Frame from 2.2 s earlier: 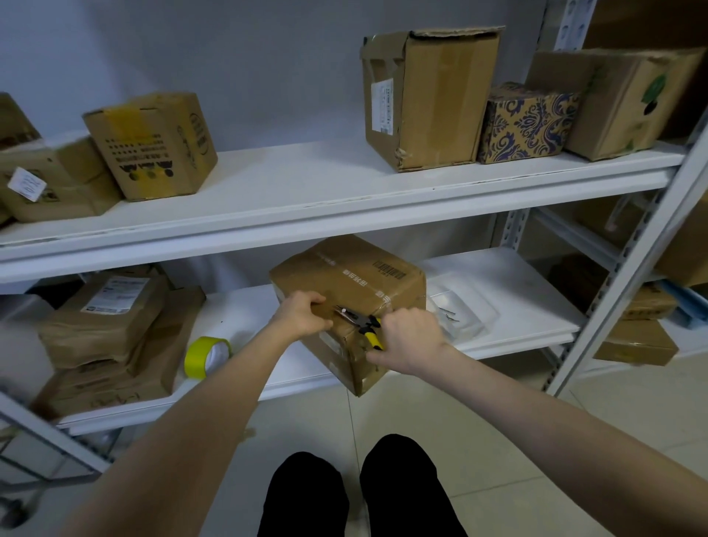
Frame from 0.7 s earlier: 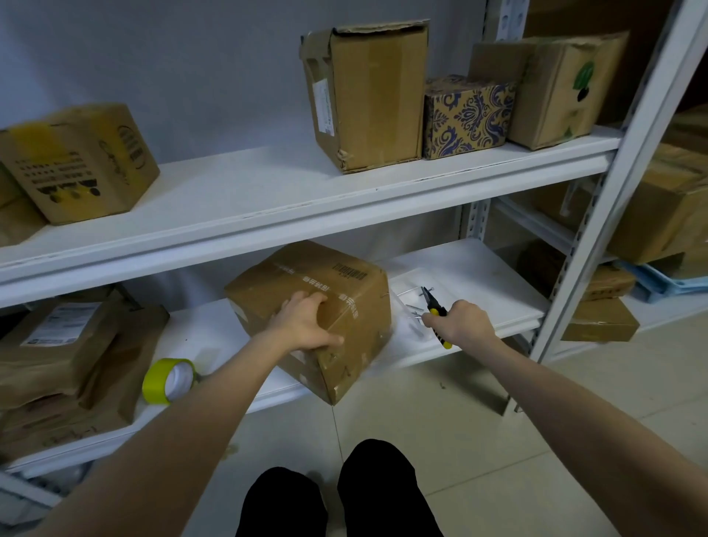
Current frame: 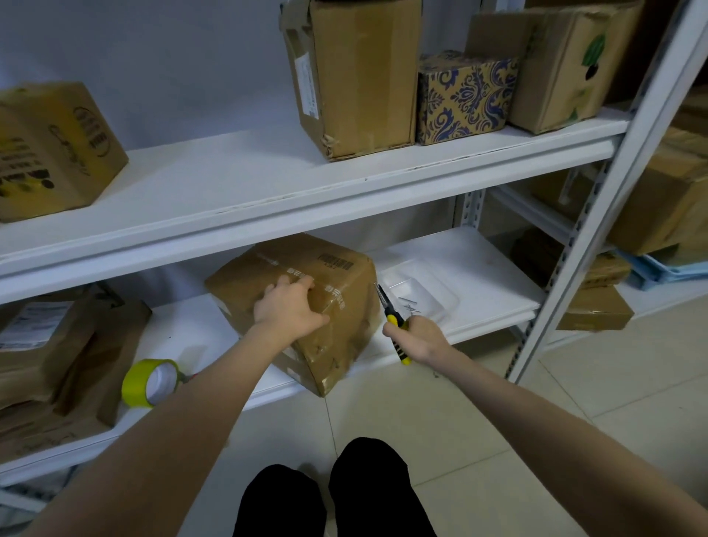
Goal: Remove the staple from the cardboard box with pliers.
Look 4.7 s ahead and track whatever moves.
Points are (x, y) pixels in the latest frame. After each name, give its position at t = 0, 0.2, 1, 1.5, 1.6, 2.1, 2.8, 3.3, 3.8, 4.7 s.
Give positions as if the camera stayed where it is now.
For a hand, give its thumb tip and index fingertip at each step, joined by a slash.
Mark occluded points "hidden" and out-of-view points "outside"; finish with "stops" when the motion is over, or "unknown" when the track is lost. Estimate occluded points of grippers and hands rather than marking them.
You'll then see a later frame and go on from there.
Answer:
yellow and black pliers: (394, 322) (386, 327) (379, 328) (386, 327) (387, 327) (427, 326) (408, 342) (399, 353) (403, 347) (402, 345)
right hand: (382, 327)/(404, 346) (376, 333)/(394, 352) (369, 319)/(378, 343) (378, 333)/(399, 349) (379, 334)/(400, 350) (417, 328)/(434, 348) (398, 346)/(418, 360) (383, 351)/(400, 357) (384, 345)/(398, 350) (385, 341)/(397, 351)

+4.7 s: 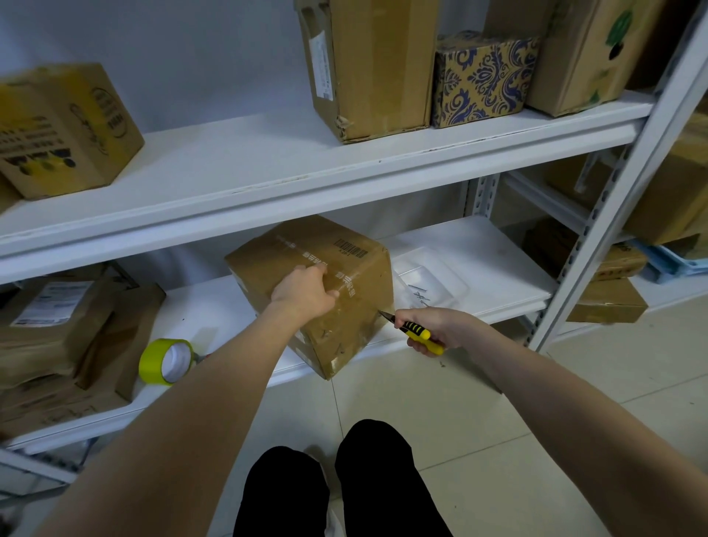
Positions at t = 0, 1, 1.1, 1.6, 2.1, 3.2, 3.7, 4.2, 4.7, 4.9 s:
brown cardboard box with printed tape and barcode: (314, 289) (316, 288) (316, 288) (318, 289) (316, 289) (301, 284) (299, 286) stops
yellow and black pliers: (412, 330) (427, 345) (449, 340) (466, 319) (420, 329) (389, 335) (379, 335) (391, 331) (426, 320) (434, 316)
small metal nail: (377, 311) (385, 322) (408, 315) (446, 287) hidden hidden hidden hidden hidden hidden
small metal nail: hidden hidden hidden hidden hidden (371, 291) (370, 293) (374, 291) (404, 282) (419, 283)
left hand: (337, 286)/(325, 260) (338, 287)/(327, 264) (338, 289)/(326, 264) (330, 297)/(316, 272) (312, 302)/(300, 283) (339, 298)/(328, 265) (322, 300)/(326, 270) (346, 296)/(344, 261) (347, 306)/(350, 271) (347, 308)/(350, 275)
right hand: (395, 325)/(406, 335) (411, 340)/(422, 354) (430, 334)/(443, 347) (444, 310)/(462, 317) (397, 318)/(414, 330) (374, 322)/(378, 342) (364, 322)/(372, 339) (375, 319)/(385, 336) (410, 310)/(422, 320) (420, 305)/(431, 319)

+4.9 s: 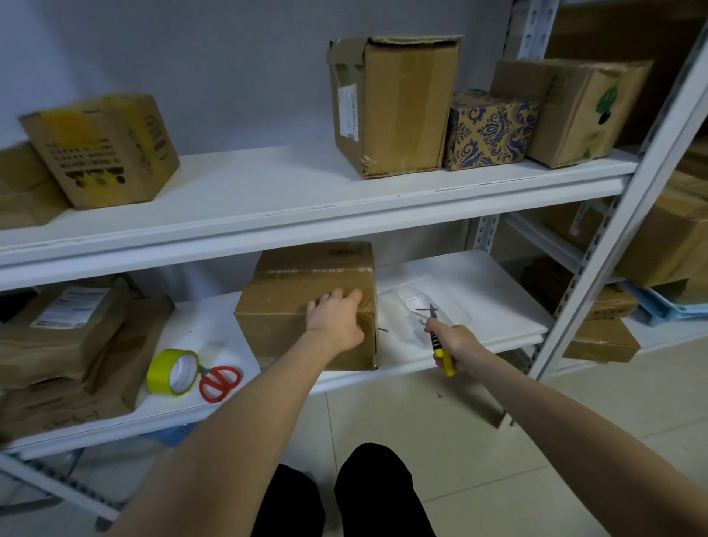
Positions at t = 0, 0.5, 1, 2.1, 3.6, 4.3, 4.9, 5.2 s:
yellow and black pliers: (438, 341) (447, 332) (410, 367) (404, 364) (396, 310) (397, 336) (425, 324) (424, 323)
left hand: (357, 328)/(361, 298) (361, 315)/(363, 289) (371, 304)/(357, 296) (373, 307)/(359, 286) (243, 303)/(239, 318) (255, 308)/(244, 308) (365, 342)/(337, 288) (336, 345)/(327, 287)
right hand: (425, 330)/(435, 344) (437, 328)/(450, 352) (396, 356)/(406, 371) (394, 350)/(399, 362) (385, 301)/(388, 326) (388, 325)/(386, 342) (420, 332)/(427, 339) (423, 328)/(427, 324)

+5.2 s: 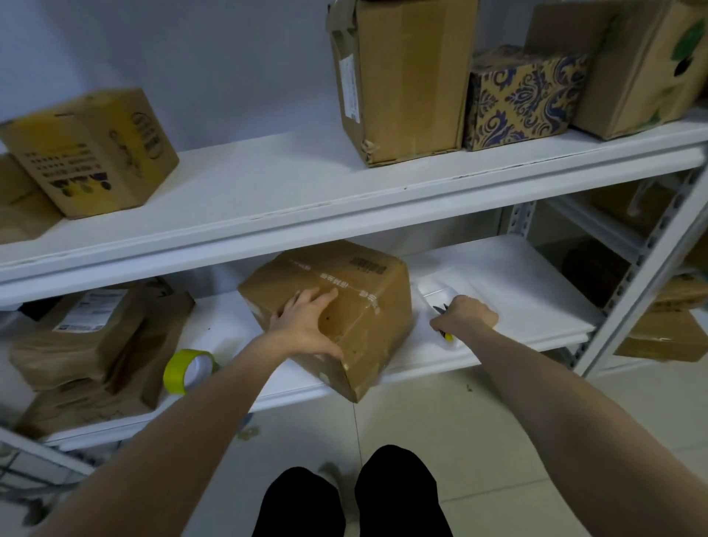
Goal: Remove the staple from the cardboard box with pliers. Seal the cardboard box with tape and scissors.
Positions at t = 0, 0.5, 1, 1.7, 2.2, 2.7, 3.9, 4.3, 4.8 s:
brown cardboard box with printed tape and barcode: (332, 310) (328, 311) (322, 325) (324, 330) (329, 320) stops
yellow tape roll: (189, 372) (189, 372) (189, 372) (189, 372) (191, 366) (207, 370) (206, 383) (203, 388) (200, 387)
left hand: (345, 352)/(335, 287) (344, 347)/(290, 283) (319, 342)/(274, 310) (267, 342)/(264, 320) (184, 372)/(173, 374) (184, 351)/(169, 355) (195, 353)/(183, 372) (193, 354)/(185, 371) (186, 353)/(183, 371)
right hand: (444, 329)/(450, 324) (399, 297)/(402, 280) (378, 302)/(394, 314) (326, 332)/(323, 322) (220, 392)/(217, 374) (212, 371)/(225, 366) (217, 360)/(222, 361) (218, 367)/(221, 365) (232, 358)/(233, 356)

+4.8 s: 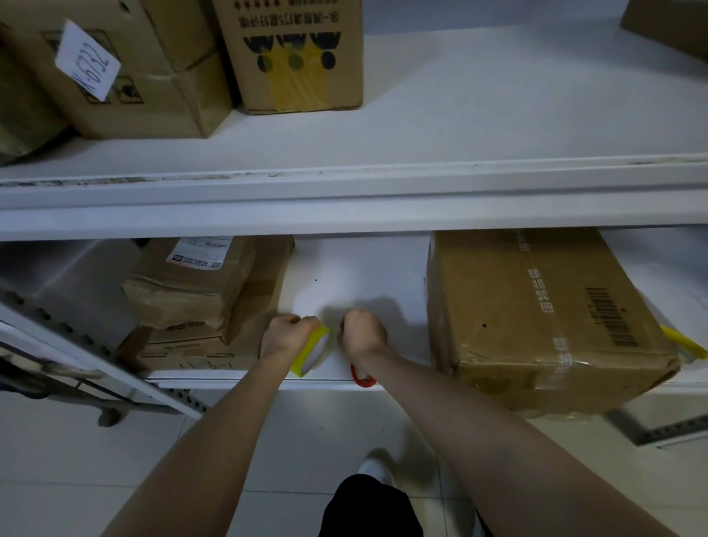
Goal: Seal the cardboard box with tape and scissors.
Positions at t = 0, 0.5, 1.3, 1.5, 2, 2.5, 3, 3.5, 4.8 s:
yellow tape roll: (311, 350) (311, 347) (310, 340) (315, 349) (302, 376) (416, 436) (513, 480) (496, 515) (482, 484)
left hand: (320, 317)/(311, 335) (313, 315)/(310, 330) (309, 306)/(307, 323) (313, 311)/(312, 329) (294, 345)/(293, 350) (406, 368)/(401, 383) (501, 405)/(512, 433) (490, 424)/(499, 438) (506, 429)/(477, 430)
right hand: (353, 325)/(351, 321) (331, 327)/(325, 325) (330, 320)/(329, 327) (331, 319)/(342, 319) (323, 332)/(310, 336) (441, 386)/(432, 394) (584, 399)/(544, 412) (536, 424)/(540, 433) (531, 319)/(525, 321)

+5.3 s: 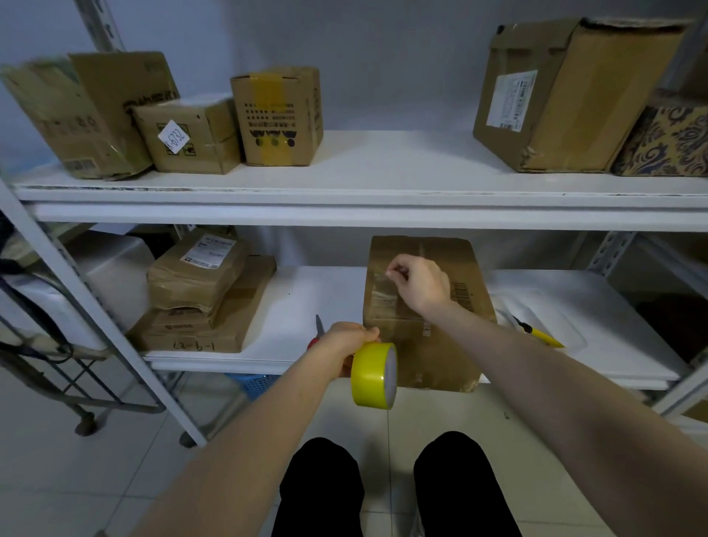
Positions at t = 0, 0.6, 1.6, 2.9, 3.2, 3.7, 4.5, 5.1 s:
brown cardboard box with printed tape and barcode: (427, 310) (427, 310) (427, 310) (434, 301) (430, 303) (435, 301) (434, 301) (416, 287)
yellow tape roll: (375, 374) (314, 329) (318, 310) (404, 364) (392, 365) (393, 364) (395, 364) (432, 351)
left hand: (379, 333)/(378, 344) (343, 296)/(336, 307) (368, 291)/(345, 301) (412, 321)/(393, 330) (413, 324)/(399, 336) (415, 313)/(420, 296) (432, 326)/(432, 300) (425, 323)/(406, 303)
right hand: (388, 269)/(386, 271) (398, 272)/(400, 278) (414, 278)/(414, 285) (461, 290)/(468, 305) (453, 291)/(480, 291) (426, 322)/(420, 301) (441, 303)/(450, 282) (445, 305)/(439, 278)

